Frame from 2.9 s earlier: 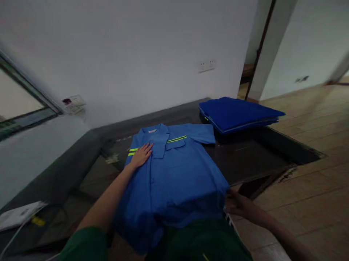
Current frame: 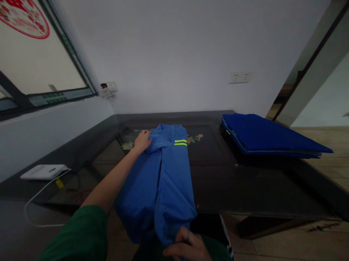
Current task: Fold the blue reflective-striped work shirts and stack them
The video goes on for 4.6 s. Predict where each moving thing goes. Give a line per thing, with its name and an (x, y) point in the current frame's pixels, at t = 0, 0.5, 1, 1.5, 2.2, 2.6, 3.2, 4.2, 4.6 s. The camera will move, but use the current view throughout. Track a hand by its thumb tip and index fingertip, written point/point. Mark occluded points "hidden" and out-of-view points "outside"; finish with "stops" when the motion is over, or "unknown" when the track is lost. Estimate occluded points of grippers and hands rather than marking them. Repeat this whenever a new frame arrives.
light blue work shirt with reflective stripes: (162, 178) (164, 178) (161, 177) (165, 176) (167, 173) (168, 172) (159, 173) (158, 172) (161, 174)
left hand: (151, 140)/(154, 133) (163, 149)/(168, 147) (164, 151)/(168, 148) (161, 150)/(166, 147) (161, 151)/(164, 148) (160, 149)/(161, 149) (160, 153)/(161, 154) stops
right hand: (169, 260)/(160, 256) outside outside (182, 127)/(179, 126) (179, 129)/(181, 130) (179, 129)/(183, 131) (156, 163)/(156, 164) (142, 233)/(146, 226) (164, 153)/(162, 150)

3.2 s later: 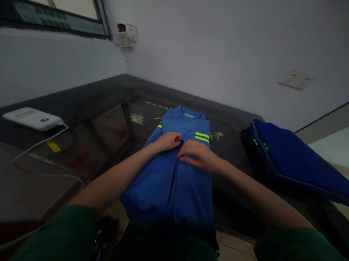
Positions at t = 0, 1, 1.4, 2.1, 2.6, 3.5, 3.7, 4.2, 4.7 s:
left hand: (179, 142)/(180, 143) (179, 142)/(180, 143) (179, 145)/(180, 145) (178, 147)/(179, 149) (181, 146)/(177, 149) (178, 147)/(178, 149) (177, 147)/(178, 150) (181, 151)/(178, 150) (187, 142)/(185, 144)
right hand: (181, 158)/(179, 158) (152, 241)/(156, 231) (185, 144)/(183, 139) (184, 141)/(182, 144) (184, 139)/(184, 143) (184, 140)/(184, 143) (183, 141)/(183, 142) (186, 138)/(188, 140) (203, 134)/(201, 132)

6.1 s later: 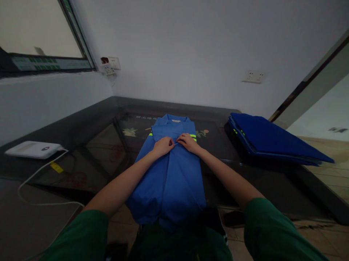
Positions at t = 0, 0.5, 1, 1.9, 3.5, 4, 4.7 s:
left hand: (174, 145)/(173, 145) (174, 148)/(172, 144) (176, 155)/(169, 142) (164, 229)/(171, 218) unknown
right hand: (178, 142)/(176, 142) (175, 144)/(174, 144) (175, 146)/(173, 145) (173, 146)/(172, 146) (171, 145)/(172, 145) (171, 145)/(170, 138) (169, 153)/(169, 143)

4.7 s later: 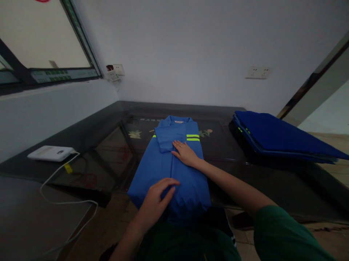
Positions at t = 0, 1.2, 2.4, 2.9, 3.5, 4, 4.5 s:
light blue work shirt with reflective stripes: (172, 165) (173, 167) (175, 184) (181, 188) (186, 171) (179, 167) (178, 164)
left hand: (174, 189)/(180, 185) (152, 221)/(147, 209) (122, 253)/(133, 231) unknown
right hand: (172, 153)/(172, 143) (194, 225)/(191, 209) (226, 252)/(214, 254) (249, 216)/(241, 210) (223, 136)/(216, 134) (200, 133)/(199, 133) (201, 137)/(201, 130)

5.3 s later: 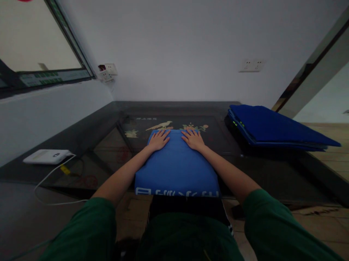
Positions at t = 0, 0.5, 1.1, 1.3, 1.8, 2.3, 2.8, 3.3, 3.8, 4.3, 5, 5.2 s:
light blue work shirt with reflective stripes: (176, 159) (182, 148) (182, 146) (182, 146) (182, 147) (182, 147) (182, 151) stops
left hand: (170, 139)/(170, 132) (174, 130)/(174, 124) (151, 157)/(151, 148) (153, 161)/(152, 152) (153, 163)/(152, 155) (154, 161)/(152, 156) (151, 169)/(153, 165) (178, 160)/(182, 151) (168, 166)/(168, 154) (182, 152)/(182, 144) (192, 170)/(194, 159) (193, 172)/(195, 160)
right hand: (182, 138)/(182, 132) (186, 129)/(185, 125) (215, 156)/(213, 150) (215, 163)/(214, 155) (217, 166)/(215, 159) (216, 164)/(216, 162) (220, 171)/(218, 173) (187, 160)/(186, 150) (194, 166)/(199, 153) (191, 156)/(191, 144) (194, 159)/(193, 149) (194, 161)/(193, 151)

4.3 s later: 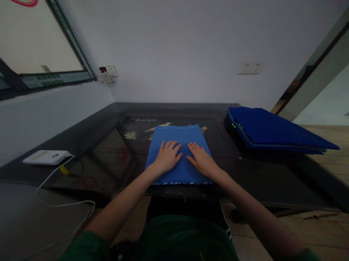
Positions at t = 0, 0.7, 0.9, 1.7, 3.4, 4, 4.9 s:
light blue work shirt with reflective stripes: (179, 152) (179, 152) (179, 152) (178, 157) (272, 126) (271, 127) (276, 125)
left hand: (179, 155)/(180, 146) (189, 172)/(192, 161) (189, 174)/(192, 163) (155, 135)/(156, 136) (242, 114)/(230, 110) (243, 120)/(243, 113) (270, 128)/(272, 123)
right hand: (188, 158)/(188, 147) (191, 161)/(191, 151) (192, 163)/(191, 153) (217, 168)/(214, 157) (317, 135)/(308, 129) (322, 139)/(312, 134) unknown

